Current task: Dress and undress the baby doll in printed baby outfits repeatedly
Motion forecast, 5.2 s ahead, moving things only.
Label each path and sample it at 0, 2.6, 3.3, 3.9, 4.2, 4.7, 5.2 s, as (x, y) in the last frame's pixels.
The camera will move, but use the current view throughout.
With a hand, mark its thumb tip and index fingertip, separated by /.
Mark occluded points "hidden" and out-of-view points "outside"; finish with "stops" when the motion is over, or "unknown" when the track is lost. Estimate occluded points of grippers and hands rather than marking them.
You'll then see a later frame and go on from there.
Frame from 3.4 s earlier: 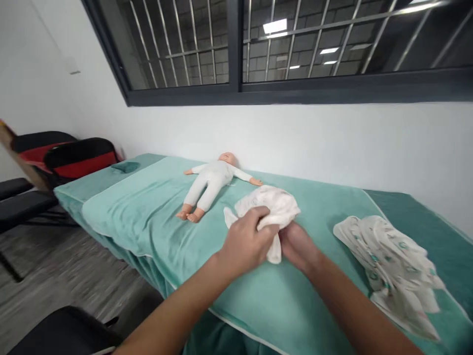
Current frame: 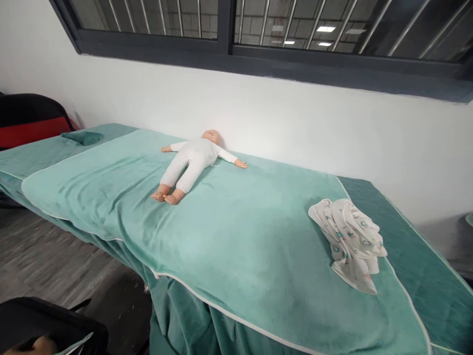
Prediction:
teal-print baby shirt: (338, 225) (338, 225) (330, 207) (278, 221) (276, 221) (271, 210) (234, 205)
teal-print baby pants: (356, 247) (356, 247) (344, 251) (407, 259) (347, 263) (355, 253) (355, 253)

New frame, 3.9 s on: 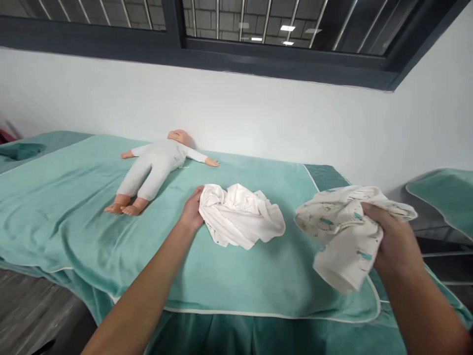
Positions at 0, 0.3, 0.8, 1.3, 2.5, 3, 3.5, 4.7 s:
teal-print baby shirt: (240, 215) (239, 216) (227, 209) (174, 205) (227, 214) (228, 215) (230, 199) (231, 198)
teal-print baby pants: (349, 232) (311, 244) (313, 234) stops
left hand: (211, 188)/(208, 190) (210, 188)/(213, 193) (211, 178)/(212, 180) (195, 144)/(192, 150) (190, 179)/(186, 172) (210, 193)/(209, 183) (215, 179)/(214, 170) (178, 189)/(173, 183)
right hand: (351, 201)/(345, 198) (307, 222)/(310, 216) (243, 205)/(244, 183) (205, 166)/(211, 165) (261, 182)/(253, 170) (235, 193)/(241, 183) (236, 180)/(242, 171) (206, 238)/(201, 219)

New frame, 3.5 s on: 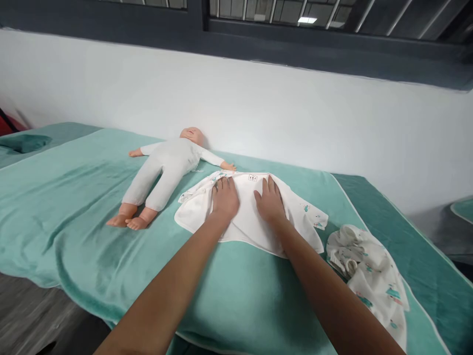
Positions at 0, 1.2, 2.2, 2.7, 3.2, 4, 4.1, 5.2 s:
teal-print baby shirt: (249, 212) (256, 211) (261, 212) (257, 213) (252, 212) (249, 214) (249, 214) (251, 221)
left hand: (233, 189)/(231, 177) (192, 201)/(186, 191) (197, 191)/(197, 179) (183, 190)/(188, 178) (192, 202)/(191, 197) (218, 237)/(209, 248) (218, 237)/(209, 248) (146, 168)/(145, 165)
right hand: (258, 191)/(263, 180) (227, 270)/(220, 243) (211, 234)/(204, 229) (204, 242)/(204, 226) (236, 248)/(238, 253) (287, 248)/(293, 261) (287, 246)/(295, 260) (210, 144)/(220, 145)

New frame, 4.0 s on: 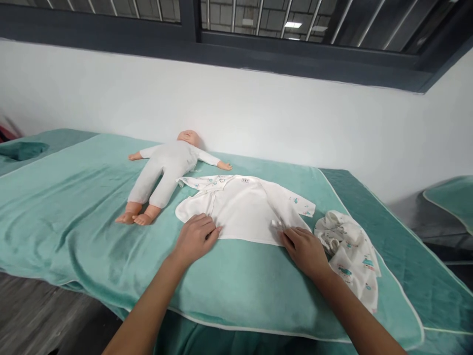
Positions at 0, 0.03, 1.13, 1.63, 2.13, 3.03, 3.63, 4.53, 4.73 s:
baby doll: (173, 159) (173, 159) (173, 159) (176, 152) (220, 150) (248, 192) (251, 194) (257, 203) (257, 203)
teal-print baby shirt: (245, 209) (245, 209) (247, 216) (247, 216) (247, 216) (247, 216) (224, 215) stops
left hand: (219, 227)/(211, 238) (219, 227)/(211, 238) (148, 169)/(146, 167) (159, 153)/(165, 163) (208, 156)/(214, 162) (221, 193)/(225, 192) (207, 180)/(208, 183) (214, 181)/(215, 185) (211, 179)/(212, 182)
right hand: (279, 232)/(286, 244) (280, 231)/(287, 243) (206, 146)/(215, 146) (181, 130)/(189, 138) unknown

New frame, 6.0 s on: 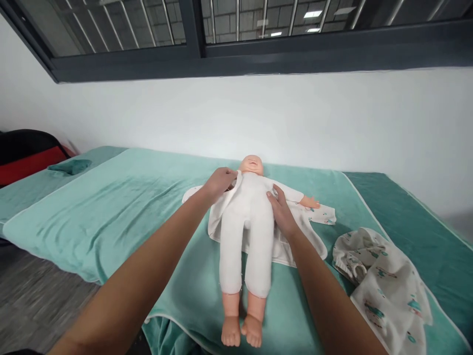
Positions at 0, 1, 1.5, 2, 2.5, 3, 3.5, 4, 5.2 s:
baby doll: (250, 200) (251, 203) (247, 206) (248, 193) (240, 190) (245, 209) stops
teal-print baby shirt: (225, 209) (274, 234) (281, 233) (281, 229) (290, 216) (275, 209) (263, 197) (247, 206) (241, 209)
left hand: (239, 170)/(236, 176) (279, 184)/(282, 177) (274, 190)/(279, 186) (289, 191)/(296, 189) (275, 194)/(281, 193) (272, 186)/(271, 186) (255, 177)/(259, 171) (229, 188)/(234, 185) (204, 238)/(208, 230)
right hand: (267, 190)/(271, 183) (262, 197)/(263, 184) (288, 201)/(280, 200) (303, 191)/(299, 192) (336, 182)/(314, 187) (276, 200)/(272, 182) (254, 222)/(251, 209) (253, 244)/(252, 233) (277, 249)/(282, 238)

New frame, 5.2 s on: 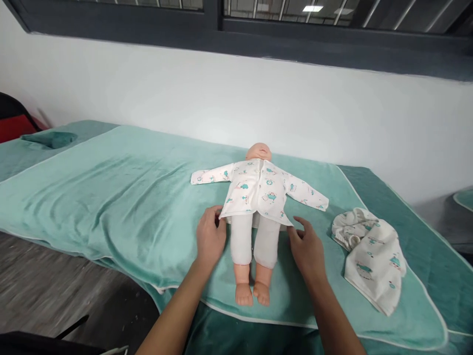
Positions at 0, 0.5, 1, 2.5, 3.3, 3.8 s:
baby doll: (257, 190) (257, 190) (266, 178) (315, 321) stops
teal-print baby shirt: (257, 190) (260, 192) (266, 178) (378, 203) stops
teal-print baby pants: (372, 256) (372, 256) (372, 256) (259, 190) (269, 204) (266, 204)
left hand: (222, 215)/(225, 209) (224, 196)/(225, 193) (248, 178)/(249, 175) (229, 117)/(233, 102) (344, 169)/(299, 179) (330, 203)/(306, 188)
right hand: (291, 226)/(292, 217) (302, 212)/(297, 210) (288, 176)/(284, 183) (336, 148)/(305, 145) (325, 112)/(329, 152) (317, 123)/(311, 153)

